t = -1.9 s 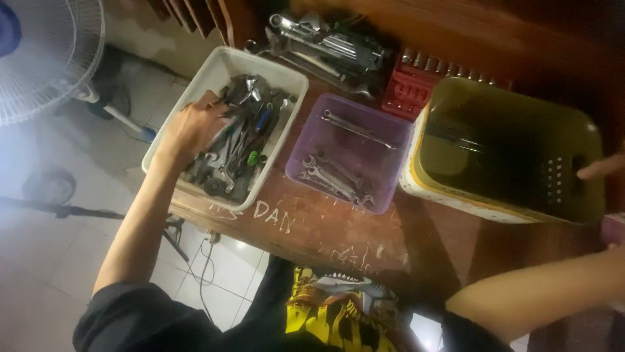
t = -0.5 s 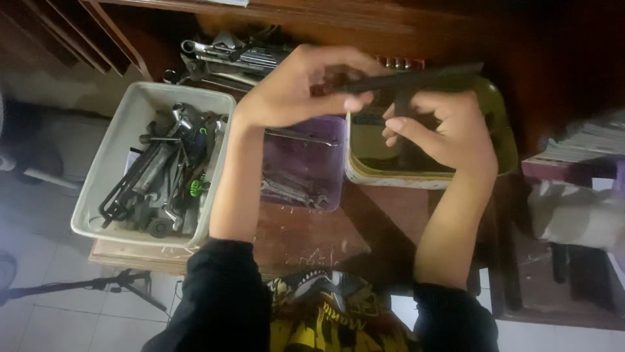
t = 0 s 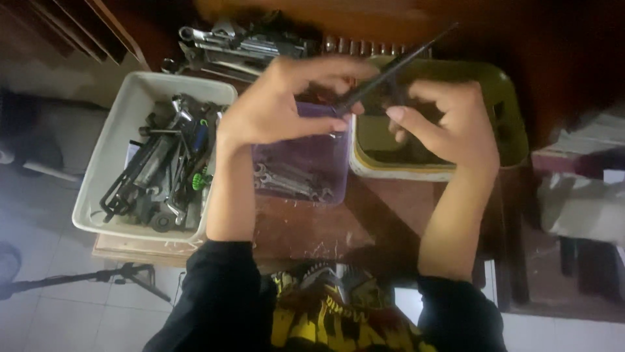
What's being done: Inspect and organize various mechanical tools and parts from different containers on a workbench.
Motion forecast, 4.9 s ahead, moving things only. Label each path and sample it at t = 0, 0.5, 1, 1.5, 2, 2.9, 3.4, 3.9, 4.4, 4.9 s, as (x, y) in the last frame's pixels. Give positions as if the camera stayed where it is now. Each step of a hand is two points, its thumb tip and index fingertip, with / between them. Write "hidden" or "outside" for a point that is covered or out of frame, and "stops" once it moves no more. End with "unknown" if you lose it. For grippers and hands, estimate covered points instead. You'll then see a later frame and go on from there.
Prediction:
black T-handle socket wrench: (391, 76) (378, 105) (357, 103) (355, 101) (378, 128) (395, 116) (397, 113) (388, 92) (381, 86) (370, 91)
left hand: (343, 129)/(371, 73) (371, 122)/(377, 86) (324, 45)/(325, 38) (317, 19)/(334, 33) (382, 54)/(398, 77) (400, 87)/(413, 77) (394, 95)/(416, 81) (377, 66)/(380, 87) (360, 89)/(376, 65) (362, 93)/(365, 76)
right hand: (393, 111)/(397, 118) (392, 119)/(392, 118) (406, 131)/(407, 109) (394, 155)/(404, 121) (376, 163)/(396, 128) (401, 128)/(409, 95) (414, 105)/(424, 78) (381, 99)/(394, 66) (378, 97)/(389, 64) (363, 104)/(371, 71)

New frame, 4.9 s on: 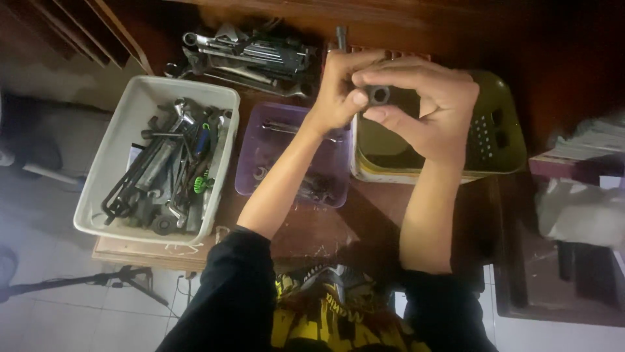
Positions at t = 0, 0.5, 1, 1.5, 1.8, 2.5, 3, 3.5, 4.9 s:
black T-handle socket wrench: (372, 95) (365, 98) (358, 109) (360, 107) (372, 108) (372, 85) (371, 89) (372, 93) (371, 101)
left hand: (364, 97)/(366, 80) (353, 103)/(363, 80) (358, 134)/(354, 88) (366, 132)/(356, 88) (386, 131)/(379, 83) (385, 116)/(380, 79) (383, 120)/(369, 81) (382, 122)/(383, 72) (377, 125)/(376, 87)
right hand: (365, 108)/(374, 75) (366, 107)/(371, 78) (363, 131)/(367, 104) (370, 130)/(371, 103) (383, 126)/(382, 97) (389, 107)/(398, 72) (392, 108)/(399, 78) (388, 112)/(396, 83) (382, 124)/(387, 93)

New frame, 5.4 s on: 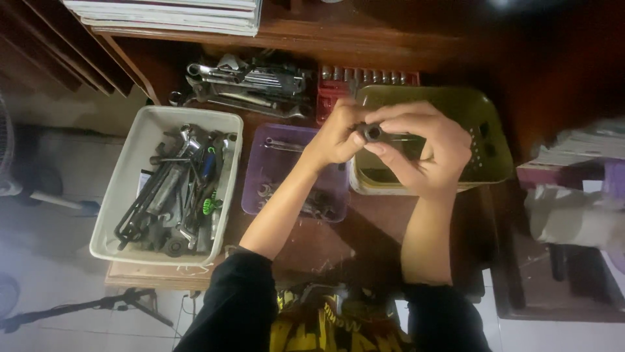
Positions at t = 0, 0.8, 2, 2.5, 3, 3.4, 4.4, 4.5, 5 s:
black T-handle socket wrench: (367, 131) (385, 118) (355, 154) (361, 149) (377, 139) (383, 139) (376, 137) (376, 137) (383, 136)
left hand: (361, 140)/(375, 130) (371, 123)/(392, 97) (360, 188)/(375, 145) (366, 168)/(384, 132) (374, 150)/(391, 122) (377, 161)/(397, 123) (375, 150)/(380, 135) (374, 150)/(379, 133) (383, 152)/(371, 135)
right hand: (367, 140)/(388, 124) (375, 127)/(386, 103) (353, 195)/(363, 166) (367, 173)/(377, 144) (377, 153)/(385, 121) (385, 147)/(385, 123) (372, 143)/(408, 127) (373, 145)/(408, 127) (370, 143)/(384, 119)

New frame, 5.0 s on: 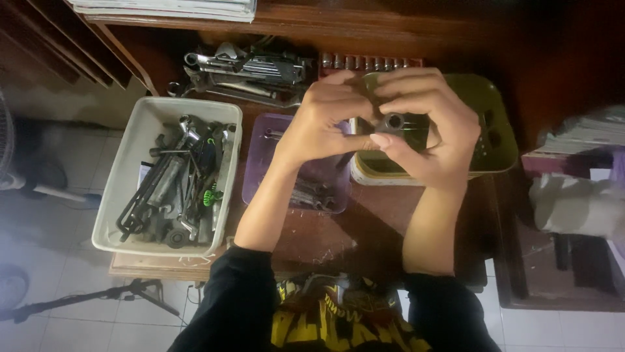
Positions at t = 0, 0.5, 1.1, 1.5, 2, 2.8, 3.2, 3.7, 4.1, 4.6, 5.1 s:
black T-handle socket wrench: (385, 125) (365, 130) (357, 110) (388, 132) (420, 131) (420, 132) (419, 128) (424, 135) (426, 111) (408, 116) (420, 114)
left hand: (386, 141)/(373, 124) (380, 119)/(368, 105) (346, 83)/(341, 78) (352, 125)/(345, 105) (371, 140)/(377, 113) (358, 114)/(367, 114) (392, 111)/(376, 109) (444, 161)/(416, 131) (425, 192)/(418, 181) (422, 121)/(427, 111) (394, 102)/(409, 93)
right hand: (372, 133)/(386, 107) (372, 159)/(374, 114) (399, 147)/(400, 128) (482, 116)/(460, 110) (526, 96)/(492, 91) (521, 101)/(485, 96) (511, 101)/(477, 96) (484, 109)/(457, 101) (569, 92)/(521, 85) (536, 91)/(491, 86) (553, 83)/(498, 89)

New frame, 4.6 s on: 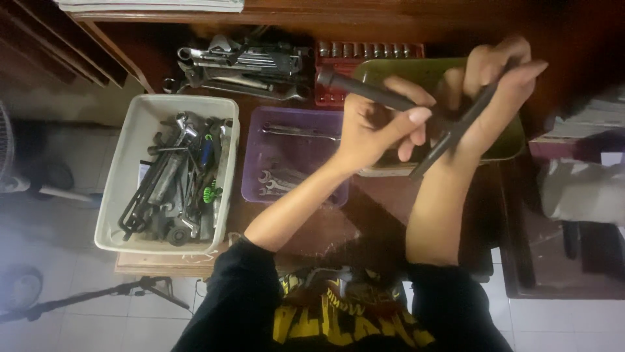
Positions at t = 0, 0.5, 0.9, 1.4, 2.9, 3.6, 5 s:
black T-handle socket wrench: (408, 107) (420, 105) (411, 103) (358, 115) (388, 109) (380, 112) (355, 111)
left hand: (422, 111)/(427, 101) (392, 93)/(408, 83) (378, 97)/(397, 76) (347, 120)/(362, 97) (409, 125)/(392, 65) (303, 52)/(330, 90) (236, 93)/(284, 122)
right hand: (543, 77)/(495, 73) (560, 69)/(503, 76) (500, 51)/(475, 61) (373, 97)/(369, 91) (416, 60)/(422, 92) (463, 42)/(448, 96) (411, 62)/(433, 27)

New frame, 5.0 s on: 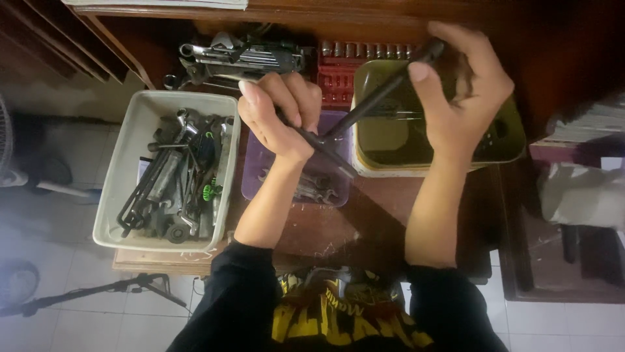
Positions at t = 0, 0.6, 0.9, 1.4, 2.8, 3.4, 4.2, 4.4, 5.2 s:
black T-handle socket wrench: (358, 111) (359, 108) (359, 100) (358, 92) (346, 99) (319, 160) (300, 146) (306, 138) (374, 86)
left hand: (240, 93)/(287, 123) (239, 58)/(281, 96) (237, 61)/(279, 97) (236, 60)/(277, 94) (272, 98)/(302, 67) (276, 92)/(345, 101) (292, 58)/(333, 102) (311, 55)/(345, 93) (302, 43)/(337, 69)
right hand: (415, 63)/(437, 28) (420, 63)/(439, 40) (376, 82)/(438, 29) (344, 110)/(435, 23) (401, 100)/(405, 126) (370, 185)/(334, 110) (334, 208)/(333, 108) (328, 208)/(320, 118) (426, 83)/(434, 80)

